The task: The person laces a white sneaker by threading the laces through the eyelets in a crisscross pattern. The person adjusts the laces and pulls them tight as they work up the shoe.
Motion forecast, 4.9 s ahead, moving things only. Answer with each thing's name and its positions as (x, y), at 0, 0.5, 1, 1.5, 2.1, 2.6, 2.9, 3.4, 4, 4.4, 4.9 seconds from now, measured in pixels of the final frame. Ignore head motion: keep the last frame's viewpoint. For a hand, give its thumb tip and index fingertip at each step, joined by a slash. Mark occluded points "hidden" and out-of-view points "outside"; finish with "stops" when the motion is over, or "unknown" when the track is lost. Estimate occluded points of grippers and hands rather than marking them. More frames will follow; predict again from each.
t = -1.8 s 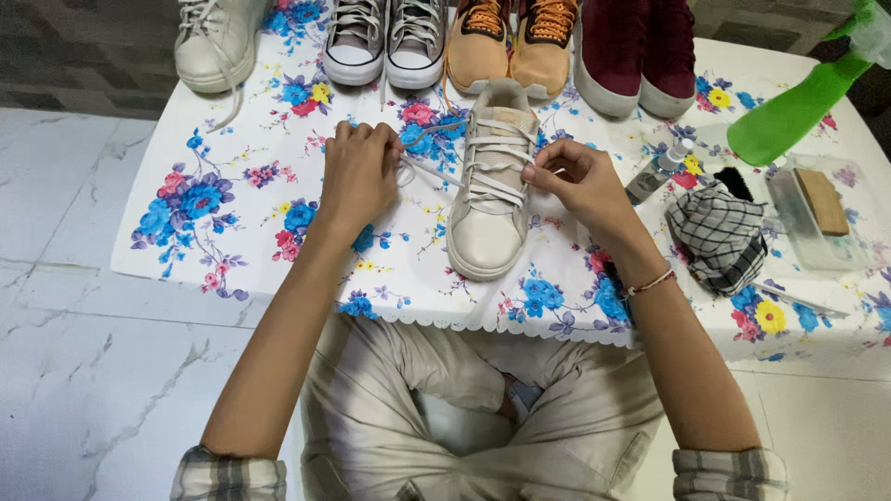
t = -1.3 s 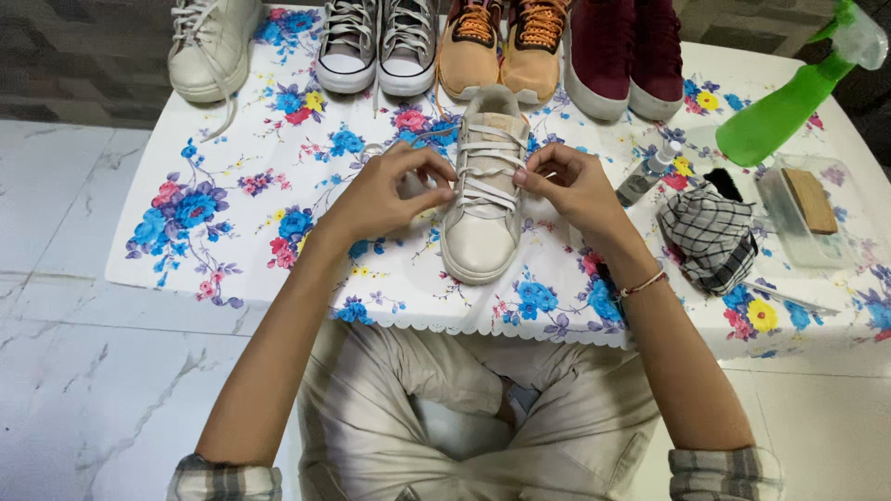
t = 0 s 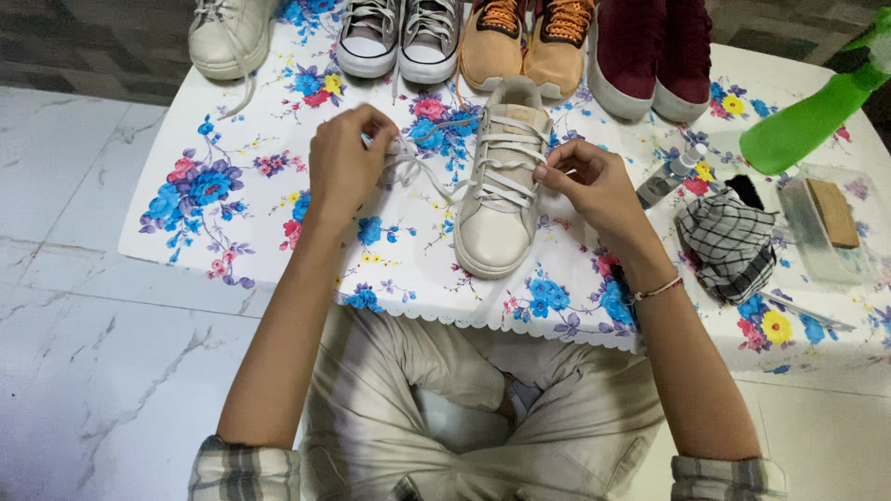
white shoelace: (471, 178) (469, 176) (480, 176) (485, 174) (480, 170) (494, 167) (518, 171) (531, 174) (537, 177) (533, 173) (516, 178)
left hand: (394, 132)/(390, 132) (382, 153)/(383, 138) (440, 157)/(440, 135) (442, 153)/(460, 129) (456, 150)/(453, 133) (483, 143)/(496, 139) (522, 176)/(532, 166) (528, 187)/(527, 184) (544, 184)/(545, 179) (532, 184)/(549, 178) (510, 114)/(514, 113)
right hand: (529, 171)/(540, 167) (528, 173)/(539, 168) (528, 172)/(539, 167) (528, 173)/(539, 169) (529, 172)/(541, 169) (537, 170)/(541, 169) (544, 171)/(544, 168) (543, 173)/(543, 170) (552, 164)/(551, 180) (546, 189)/(550, 168) (559, 176)/(552, 172)

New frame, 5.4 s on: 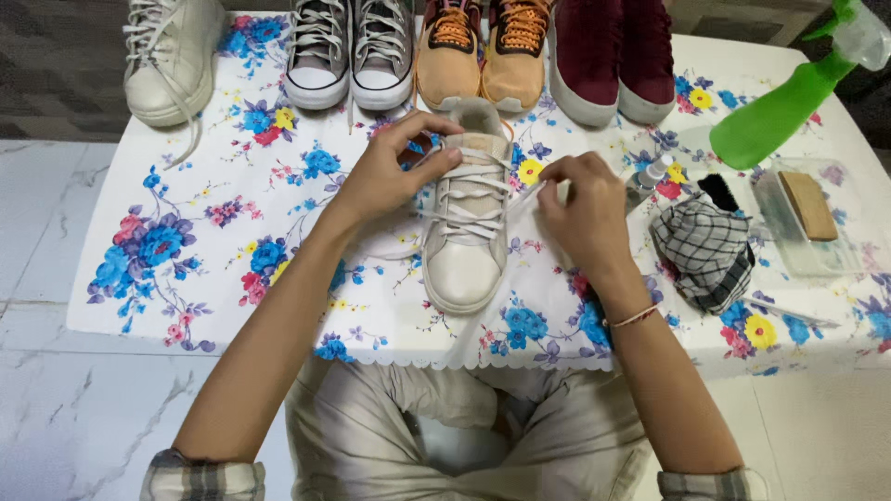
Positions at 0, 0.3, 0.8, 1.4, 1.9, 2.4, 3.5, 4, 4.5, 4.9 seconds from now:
right hand: (552, 182)/(542, 179) (534, 204)/(510, 199) (507, 212)/(501, 203) (525, 186)/(523, 180) (530, 171)/(531, 170) (507, 212)/(507, 199) (546, 166)/(540, 161) (511, 207)/(506, 202) (550, 170)/(547, 167) (561, 180)/(556, 177)

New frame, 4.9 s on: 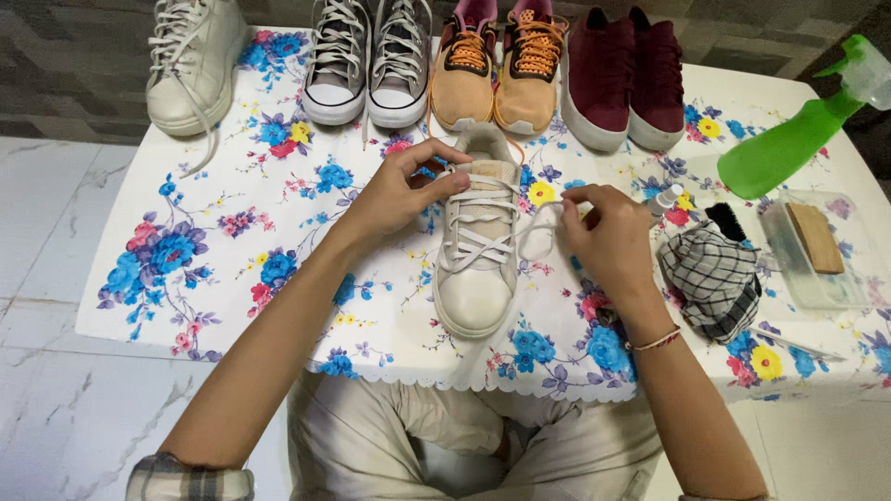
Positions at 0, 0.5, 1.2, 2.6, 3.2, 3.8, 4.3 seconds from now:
white shoelace: (498, 228) (494, 228) (500, 230) (503, 229) (502, 224) (496, 220) (478, 222)
left hand: (469, 183)/(468, 159) (472, 182)/(472, 159) (468, 184)/(468, 161) (465, 180)/(470, 159) (465, 179)/(471, 158) (459, 195)/(441, 188) (459, 239)/(457, 225)
right hand: (571, 205)/(567, 202) (525, 229)/(521, 225) (558, 195)/(557, 193) (565, 232)/(561, 211) (574, 199)/(566, 194) (548, 204)/(549, 194) (488, 210)/(482, 203)

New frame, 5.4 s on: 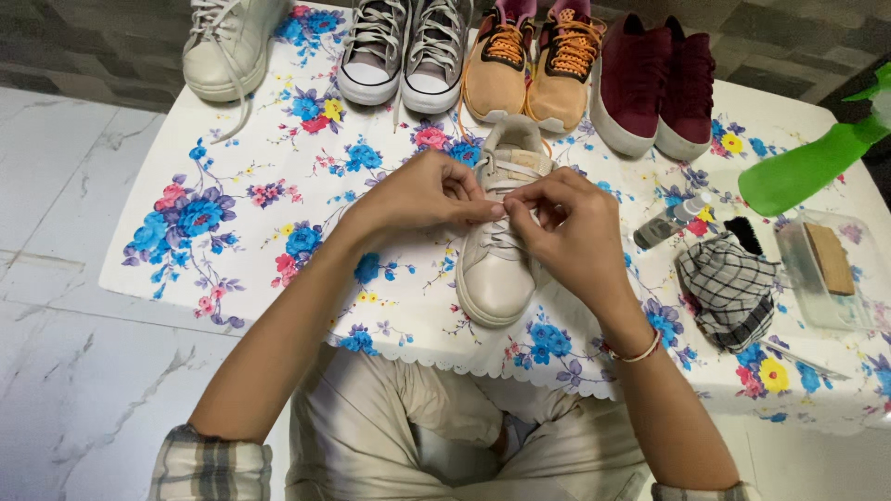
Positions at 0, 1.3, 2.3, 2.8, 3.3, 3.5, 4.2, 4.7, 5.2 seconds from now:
white shoelace: (504, 212) (485, 208) (492, 207) (495, 206) (502, 210) (501, 207) (491, 204) (503, 209) (495, 206)
left hand: (502, 219)/(484, 216) (473, 206)/(475, 207) (429, 180)/(434, 178) (439, 169)/(456, 161) (476, 205)/(480, 193) (467, 193)/(471, 189) (420, 169)/(423, 166) (481, 206)/(484, 188) (455, 177)/(462, 174)
right hand: (512, 202)/(514, 197) (489, 200)/(489, 195) (572, 167)/(556, 165) (570, 169)/(554, 164) stops

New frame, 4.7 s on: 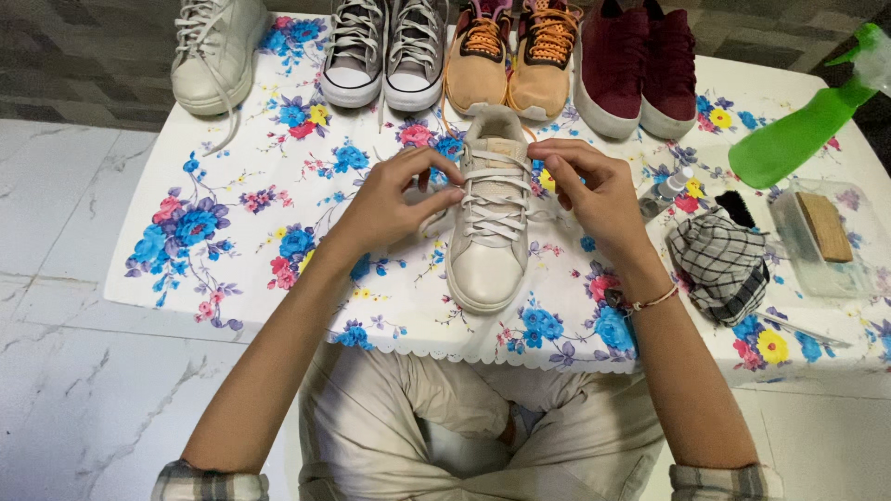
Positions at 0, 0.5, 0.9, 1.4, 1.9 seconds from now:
left hand: (463, 196)/(464, 179) (437, 170)/(444, 167) (399, 163)/(403, 162) (400, 169)/(427, 144) (447, 184)/(453, 178)

